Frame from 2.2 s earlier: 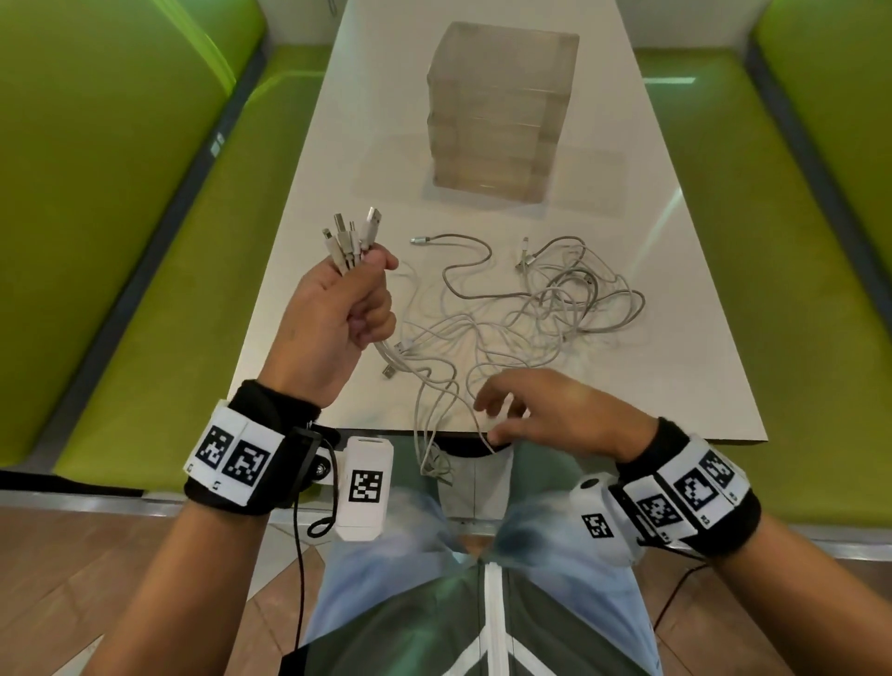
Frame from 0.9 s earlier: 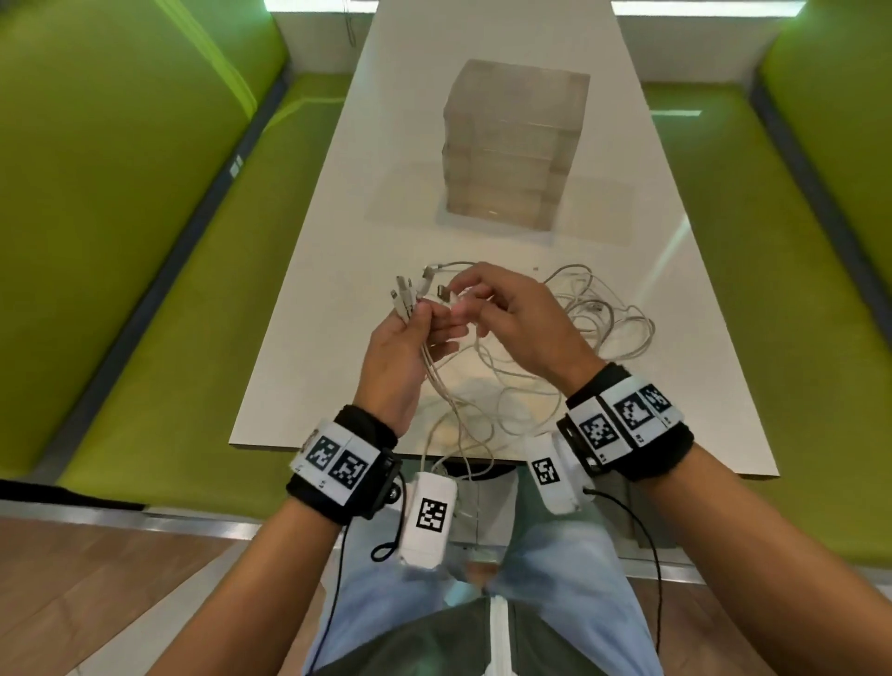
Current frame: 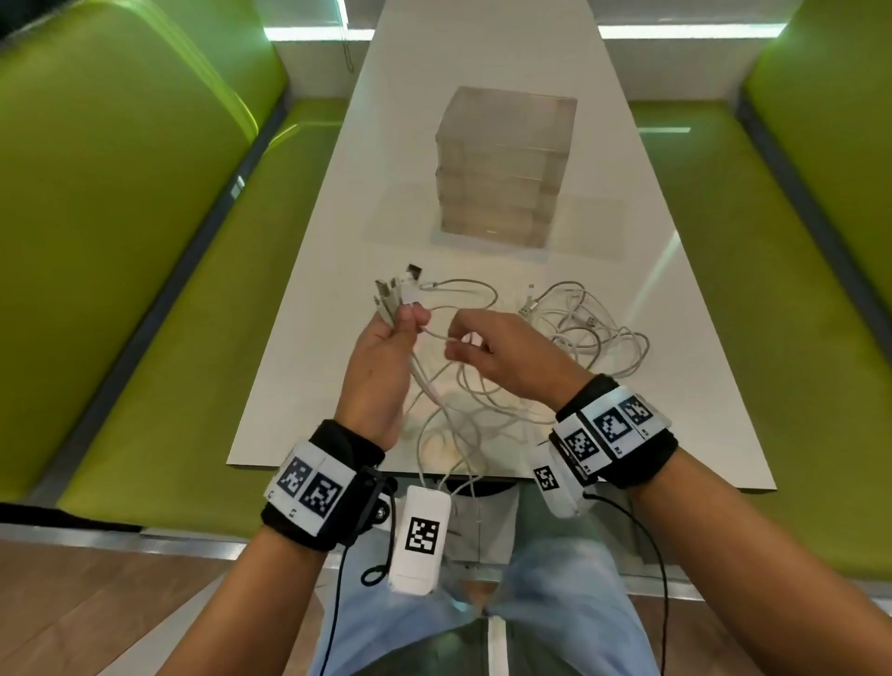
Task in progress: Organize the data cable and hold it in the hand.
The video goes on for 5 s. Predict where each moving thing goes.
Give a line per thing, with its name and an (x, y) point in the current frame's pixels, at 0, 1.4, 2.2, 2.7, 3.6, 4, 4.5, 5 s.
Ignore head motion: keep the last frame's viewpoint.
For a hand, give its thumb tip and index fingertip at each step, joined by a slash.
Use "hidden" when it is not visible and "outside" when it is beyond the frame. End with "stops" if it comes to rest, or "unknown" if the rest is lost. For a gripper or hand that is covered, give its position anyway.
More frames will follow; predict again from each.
bunch of white data cables: (404, 339) (408, 328) (300, 318) (348, 336) (399, 332) (371, 325) (405, 339) (418, 338)
white USB cable: (449, 339) (463, 296) (410, 243) (428, 249) (450, 324) (447, 325) (457, 299) (466, 307)
left hand: (402, 308)/(425, 320) (423, 294)/(428, 307) (297, 282)/(300, 287) (359, 301)/(352, 322) (423, 285)/(438, 317) (392, 279)/(406, 307) (433, 290)/(427, 324) (451, 295)/(448, 318)
right hand: (448, 346)/(455, 347) (472, 308)/(491, 329) (522, 327)/(517, 322) (479, 328)/(501, 339) (449, 348)/(453, 361) (465, 346)/(468, 356) (477, 301)/(470, 300) (478, 311)/(473, 308)

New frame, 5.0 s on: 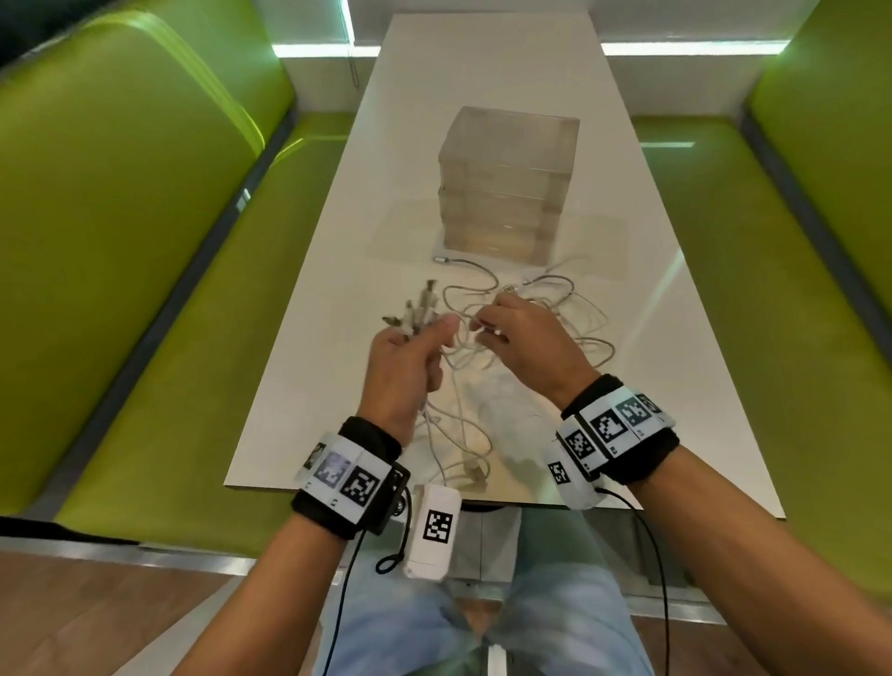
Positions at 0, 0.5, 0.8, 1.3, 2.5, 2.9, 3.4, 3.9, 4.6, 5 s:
bunch of white data cables: (418, 362) (354, 354) (391, 364) (385, 348) (408, 427) (342, 387) (340, 370) (324, 355) (317, 359) (299, 339)
white USB cable: (467, 332) (445, 297) (463, 268) (456, 325) (487, 383) (459, 441) (427, 524) (431, 553) (433, 541) (470, 403)
left hand: (452, 319)/(448, 343) (379, 304)/(382, 336) (425, 315)/(430, 344) (408, 301)/(413, 332) (454, 421)/(434, 448) (372, 328)/(377, 363) (356, 314)/(363, 346) (338, 300)/(347, 334) (333, 299)/(339, 335) (314, 275)/(325, 311)
right hand: (479, 332)/(474, 329) (515, 304)/(500, 296) (516, 308)/(493, 297) (483, 329)/(478, 329) (466, 409)/(438, 398) (459, 456)/(460, 464) (490, 530)/(434, 499) (432, 547)/(440, 514) (453, 541)/(453, 537) (549, 435)/(529, 439)

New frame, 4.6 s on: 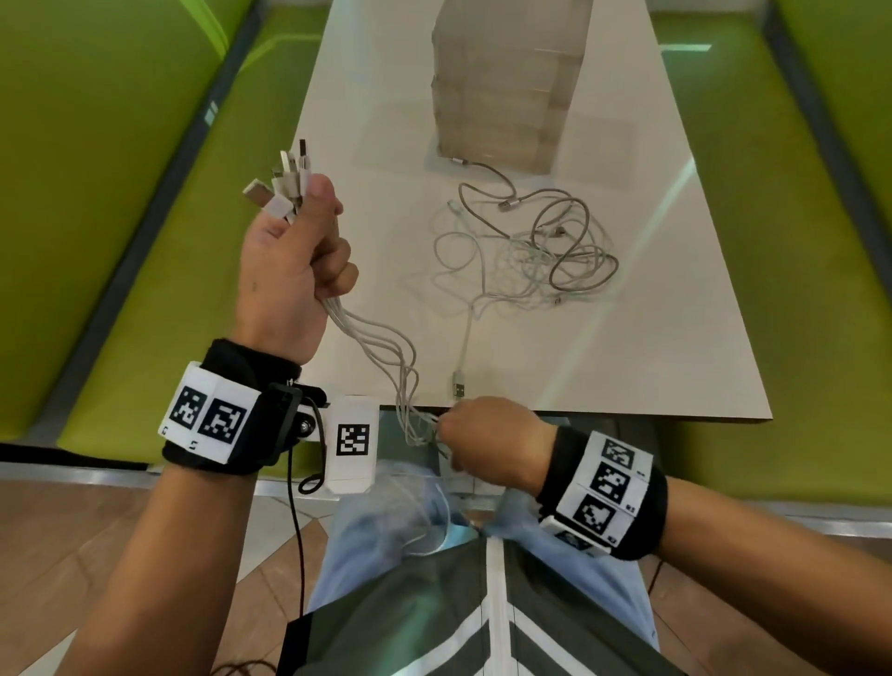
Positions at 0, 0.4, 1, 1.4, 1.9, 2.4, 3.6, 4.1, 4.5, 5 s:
bunch of white data cables: (307, 251) (285, 224) (323, 235) (334, 237) (336, 244) (343, 251) (381, 255) (391, 260) (386, 245) (397, 262)
white USB cable: (435, 439) (471, 303) (459, 389) (451, 449) (455, 384) (443, 438) hidden hidden hidden hidden
white USB cable: (481, 297) (481, 297) (481, 297) (481, 297) (481, 297) (481, 297) (449, 272) (471, 247) (474, 242) (466, 244)
left hand: (321, 183)/(329, 222) (297, 151)/(313, 189) (332, 180)/(357, 190) (342, 178)/(364, 193) (347, 187)/(366, 207) (352, 194)/(371, 216) (376, 205)/(408, 215) (402, 200)/(420, 231) (408, 203)/(416, 209) (416, 223)/(426, 229)
right hand: (453, 444)/(453, 442) (551, 339)/(530, 345) (478, 419)/(441, 396) (481, 444)/(456, 433) (470, 380)/(462, 370) (490, 432)/(477, 438) (441, 292)/(456, 303) (490, 228)/(483, 252) (481, 250)/(488, 263) (483, 234)/(479, 255)

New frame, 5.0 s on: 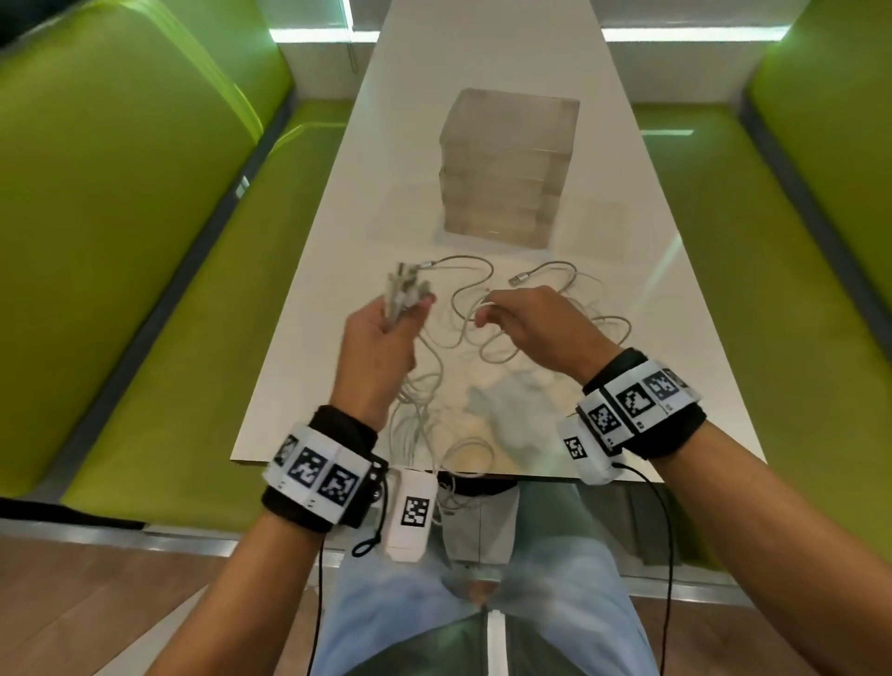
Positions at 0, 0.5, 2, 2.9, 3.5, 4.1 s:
bunch of white data cables: (404, 334) (348, 307) (307, 321) (396, 367) (351, 338) (360, 331)
white USB cable: (467, 321) (452, 290) (396, 307) (459, 339) (475, 437) (446, 460)
left hand: (422, 300)/(431, 305) (366, 258)/(370, 260) (321, 269)/(323, 273) (422, 344)/(426, 361) (371, 287)/(383, 305) (383, 281)/(387, 291)
right hand: (483, 308)/(480, 325) (505, 319)/(509, 329) (537, 296)/(525, 285) (474, 336)/(461, 335) (490, 446)/(480, 442) (462, 446)/(439, 412)

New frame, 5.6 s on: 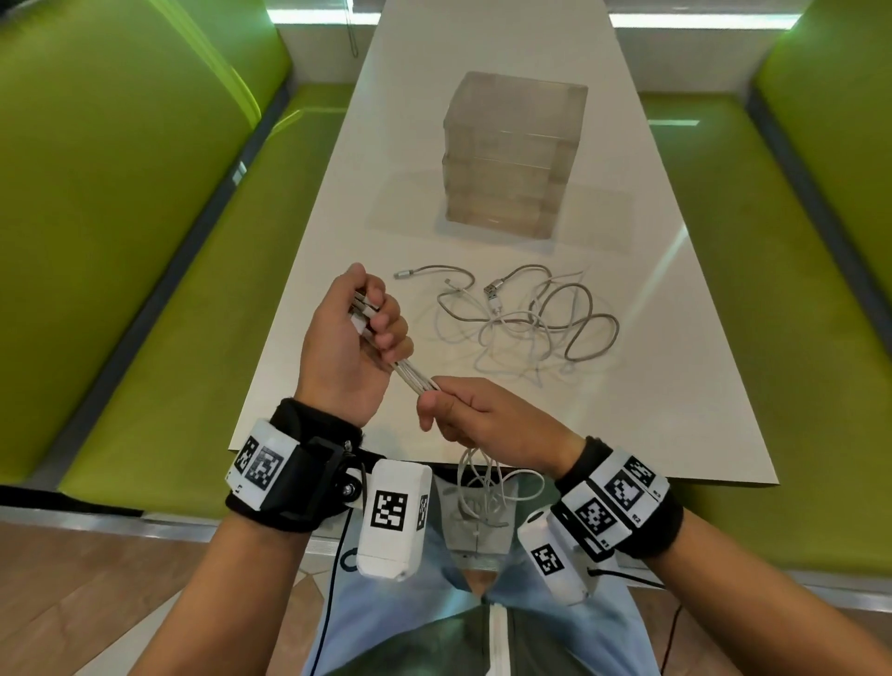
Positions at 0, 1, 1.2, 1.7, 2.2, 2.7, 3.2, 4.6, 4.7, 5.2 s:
bunch of white data cables: (390, 355) (398, 345) (397, 350) (378, 353) (413, 366) (439, 378) (414, 350) (327, 329) (369, 335) (433, 388)
white USB cable: (513, 337) (513, 337) (513, 337) (506, 314) (521, 325) (500, 349) (487, 382) (479, 383) (472, 397) (495, 342)
left hand: (367, 265)/(376, 304) (389, 292)/(411, 306) (414, 300)/(398, 321) (384, 307)/(373, 327) (419, 324)/(430, 338) (444, 344)/(463, 349) (405, 303)/(427, 302) (320, 265)/(336, 291) (375, 274)/(383, 302) (477, 360)/(464, 381)
right hand: (420, 392)/(426, 428) (420, 380)/(434, 417) (413, 392)/(422, 430) (465, 336)/(476, 317) (525, 290)/(517, 315) (508, 320)/(503, 336) (493, 366)/(488, 388) (496, 385)/(499, 414) (480, 393)/(489, 422) (473, 333)/(478, 353)

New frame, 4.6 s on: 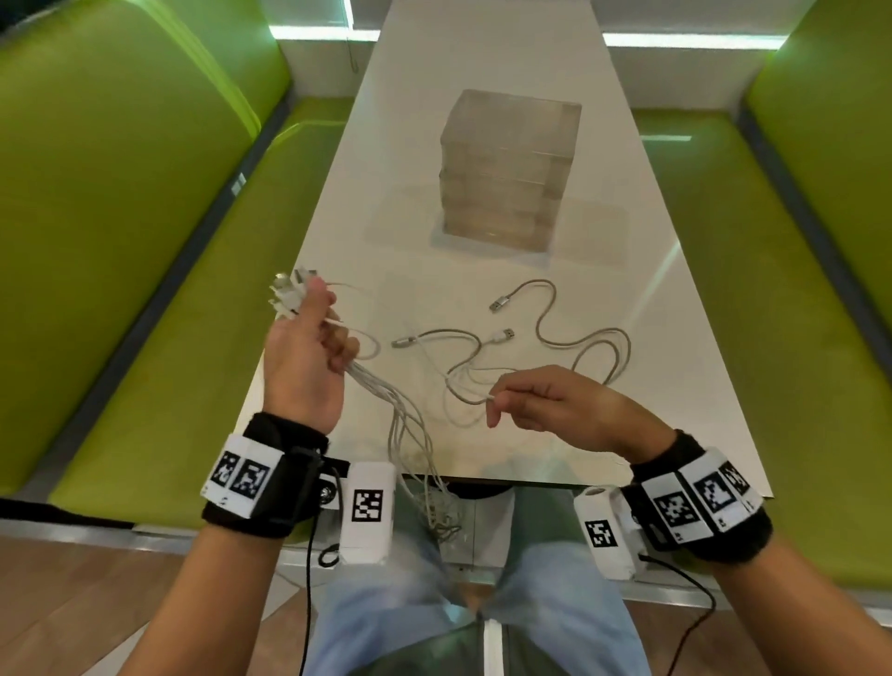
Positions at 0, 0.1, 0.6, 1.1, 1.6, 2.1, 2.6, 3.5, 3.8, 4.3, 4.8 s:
bunch of white data cables: (323, 342) (365, 348) (428, 401) (385, 369) (416, 368) (399, 361) (415, 383) (359, 356) (363, 358) (373, 356) (398, 360)
white USB cable: (474, 397) (467, 411) (490, 357) (472, 304) (450, 353) (488, 347) (491, 355) (450, 481) (453, 434) (459, 442) hidden
grey braided USB cable: (551, 348) (551, 348) (551, 348) (551, 348) (551, 348) (551, 348) (551, 348) (551, 348) (551, 348) (551, 348) (508, 383)
left hand: (317, 278)/(332, 304) (371, 288)/(379, 316) (472, 373)/(459, 394) (395, 314)/(400, 337) (432, 320)/(438, 337) (417, 311)/(411, 339) (449, 350)/(451, 371) (365, 296)/(376, 328) (368, 297)/(378, 328) (391, 305)/(383, 333) (403, 329)/(420, 328)
right hand: (491, 398)/(494, 427) (475, 406)/(484, 435) (468, 347)/(473, 366) (490, 334)/(481, 353) (453, 357)/(462, 387) (489, 333)/(480, 345) (495, 354)/(491, 346) (474, 514)/(456, 503) (464, 471)/(459, 456) (500, 387)/(460, 382) (540, 335)/(531, 328)

